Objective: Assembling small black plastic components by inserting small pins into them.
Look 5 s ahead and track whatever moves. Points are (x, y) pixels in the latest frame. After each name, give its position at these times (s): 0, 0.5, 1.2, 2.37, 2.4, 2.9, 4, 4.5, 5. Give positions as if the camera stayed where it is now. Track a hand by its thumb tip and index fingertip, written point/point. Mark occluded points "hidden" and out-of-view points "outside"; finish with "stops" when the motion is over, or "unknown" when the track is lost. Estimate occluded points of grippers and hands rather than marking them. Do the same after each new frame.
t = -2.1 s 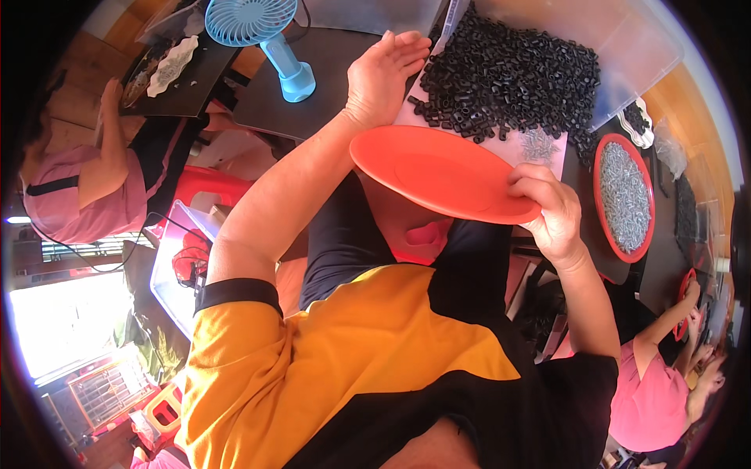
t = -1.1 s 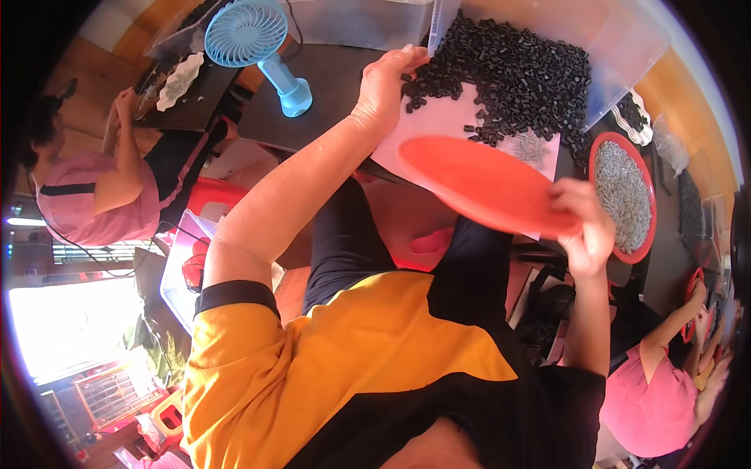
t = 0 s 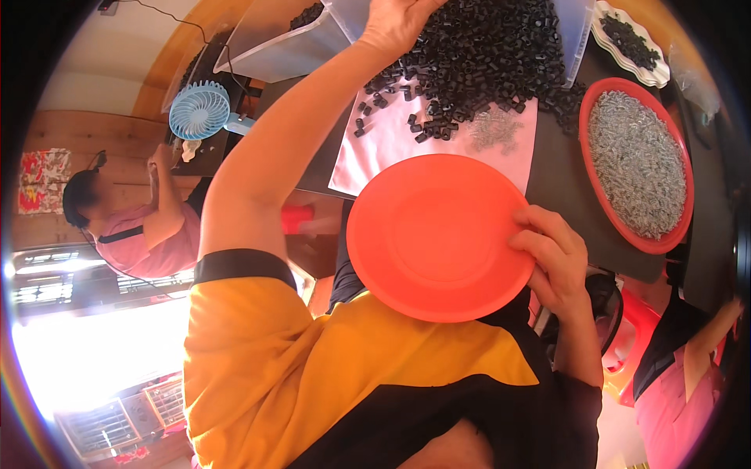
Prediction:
empty red plastic plate: (440, 237) (440, 234) (435, 234) (392, 219) (390, 218) (390, 218) (409, 236) (412, 232) (402, 224)
pile of black plastic components: (481, 56) (485, 57) (466, 53) stops
left hand: (449, 3)/outside (460, 117)/(459, 47) (332, 99)/(330, 83) (371, 87)/(366, 78) (366, 84)/(361, 74) (353, 80)/(348, 75) (546, 175)/(553, 162) (549, 156)/(554, 148) (356, 141)/(353, 138)
right hand: (508, 265)/(518, 237) (510, 273)/(517, 243) (519, 258)/(520, 238) (482, 233)/(477, 220) (481, 233)/(476, 220) (475, 235)/(473, 222) (473, 235)/(472, 229) (473, 241)/(473, 233) (478, 238)/(481, 229)

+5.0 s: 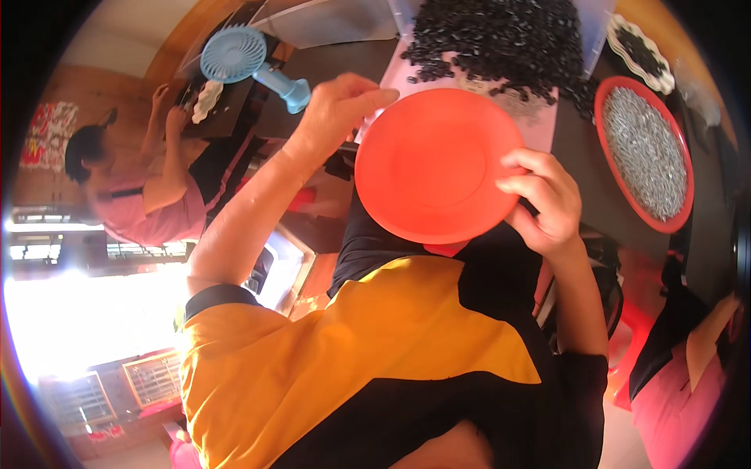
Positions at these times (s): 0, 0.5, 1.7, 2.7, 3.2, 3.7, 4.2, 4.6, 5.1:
empty red plastic plate: (440, 165) (356, 81) (344, 82) stops
pink cloth mat: (522, 117) (522, 117) (522, 117) (450, 103) (470, 136) stops
left hand: (390, 96)/(385, 96) (318, 96)/(323, 92) (350, 130)/(348, 110) (333, 125)/(343, 113) (327, 159)/(328, 138) (336, 391)/(337, 382) (393, 255)/(394, 249) (443, 275)/(440, 275) (471, 243)/(469, 244)
right hand: (505, 197)/(511, 184) (534, 154)/(532, 139) (398, 174)/(396, 145) (484, 92)/(475, 93) (389, 168)/(391, 157) (489, 267)/(490, 262) (577, 245)/(577, 233) (591, 237)/(585, 206) (593, 248)/(585, 218)

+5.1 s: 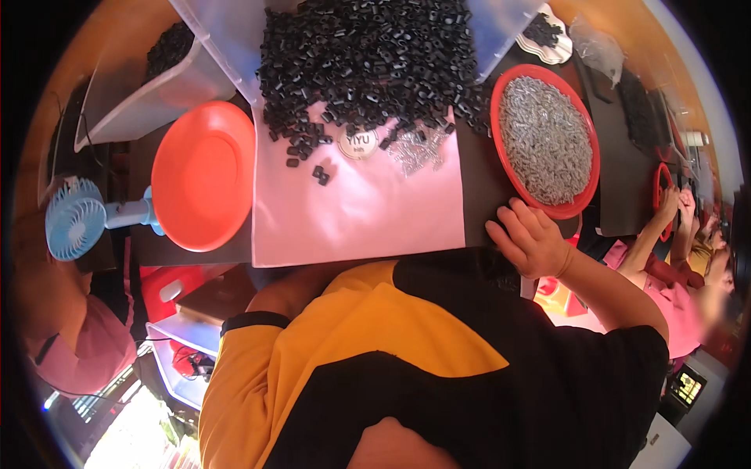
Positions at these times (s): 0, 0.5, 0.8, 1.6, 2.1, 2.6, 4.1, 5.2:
left hand: (377, 244)/(375, 244) (345, 250)/(343, 244) (345, 314)/(344, 310) (333, 226)/(327, 195) (333, 233)/(325, 203) (341, 237)/(343, 222) (281, 224)/(288, 223) (363, 187)/(365, 175)
right hand: (507, 245)/(493, 225) (536, 196)/(534, 189) (534, 189)/(534, 183) (474, 204)/(468, 199) (492, 166)/(491, 162) (491, 124)/(493, 118) (339, 153)/(338, 149) (378, 184)/(370, 179)

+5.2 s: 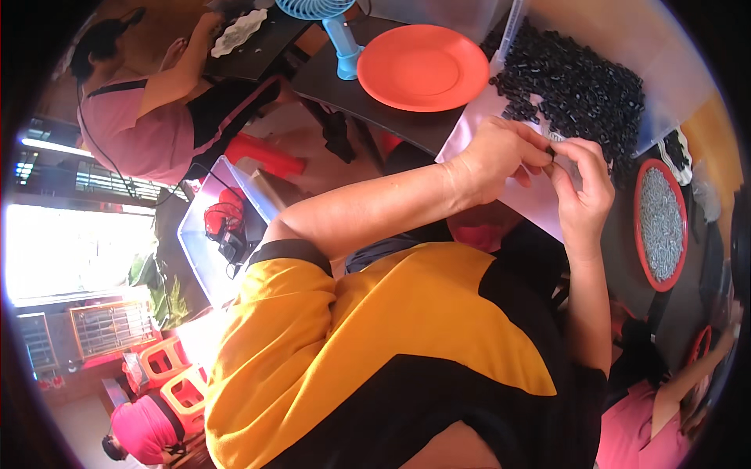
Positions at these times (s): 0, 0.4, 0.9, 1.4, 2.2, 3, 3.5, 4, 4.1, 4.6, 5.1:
small black plastic component: (550, 151) (543, 146) (347, 52) (365, 43) (342, 42) (549, 146) stops
left hand: (547, 157)/(549, 153) (540, 159)/(540, 158) (344, 56)/(344, 51) (361, 49)/(367, 43) (337, 45)/(341, 38) (543, 153)/(546, 146) (533, 155)/(540, 149) (539, 152)/(542, 145) stops
right hand: (555, 164)/(560, 150) (540, 159)/(549, 148) (556, 174)/(558, 168) (570, 187)/(572, 179) (600, 183)/(605, 180) (590, 168)/(589, 163) (593, 187)/(593, 184) (580, 169)/(582, 170) (579, 171)/(582, 171) (578, 177)/(580, 177) (558, 145)/(558, 141)

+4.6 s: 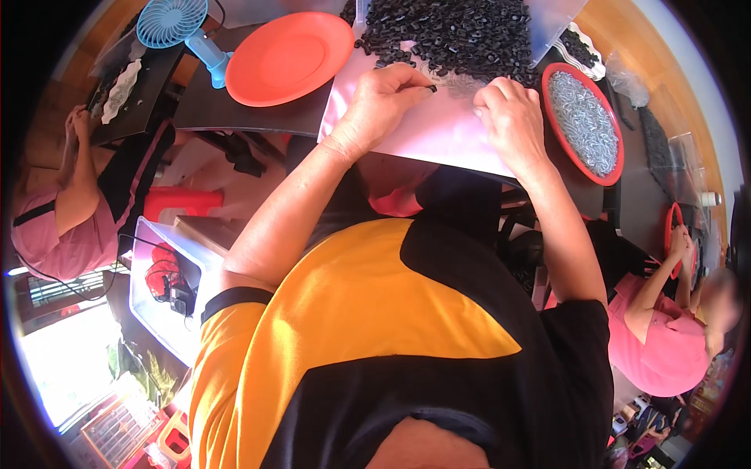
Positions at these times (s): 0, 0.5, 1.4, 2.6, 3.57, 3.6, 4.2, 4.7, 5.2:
small black plastic component: (433, 88) (432, 88) (436, 91) (394, 95) (394, 89) (393, 89) (384, 84) (391, 87) (409, 85)
small silver pin: hidden hidden hidden hidden hidden hidden (414, 102) (418, 87) (408, 78)
left hand: (426, 96)/(427, 89) (425, 95)/(426, 89) (431, 92)/(434, 94) (386, 99)/(395, 102) (390, 97)/(393, 94) (389, 96)/(392, 94) (380, 90)/(385, 89) (386, 94)/(389, 91) (403, 92)/(405, 93)
right hand: (480, 107)/(481, 106) (445, 82)/(444, 78) (444, 84)/(440, 79) (416, 77)/(408, 71) (402, 70)/(399, 67) (403, 70)/(400, 66) (425, 103)/(422, 97) (427, 88)/(426, 84) (417, 77)/(412, 74)

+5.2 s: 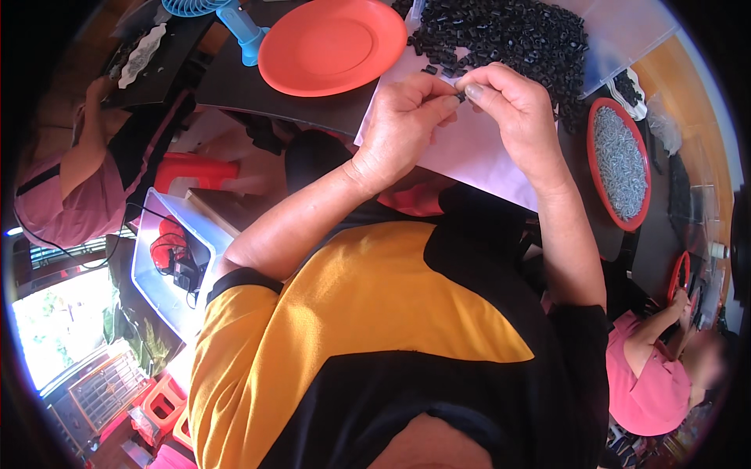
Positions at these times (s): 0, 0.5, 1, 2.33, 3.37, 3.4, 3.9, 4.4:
small black plastic component: (461, 97) (463, 104) (468, 107) hidden (484, 109) (483, 109) hidden hidden
left hand: (454, 104)/(454, 103) (459, 110)/(462, 111) (459, 114)/(463, 113) (478, 111)/(476, 112) (476, 114)/(476, 116) (476, 114)/(477, 116) (472, 108)/(474, 113) (472, 111)/(483, 110)
right hand: (472, 91)/(466, 87) (475, 101)/(467, 93) (488, 108)/(466, 91) (485, 107)/(475, 97) (497, 110)/(477, 102) (497, 110)/(477, 101) (477, 117)/(469, 94) (477, 125)/(470, 102)

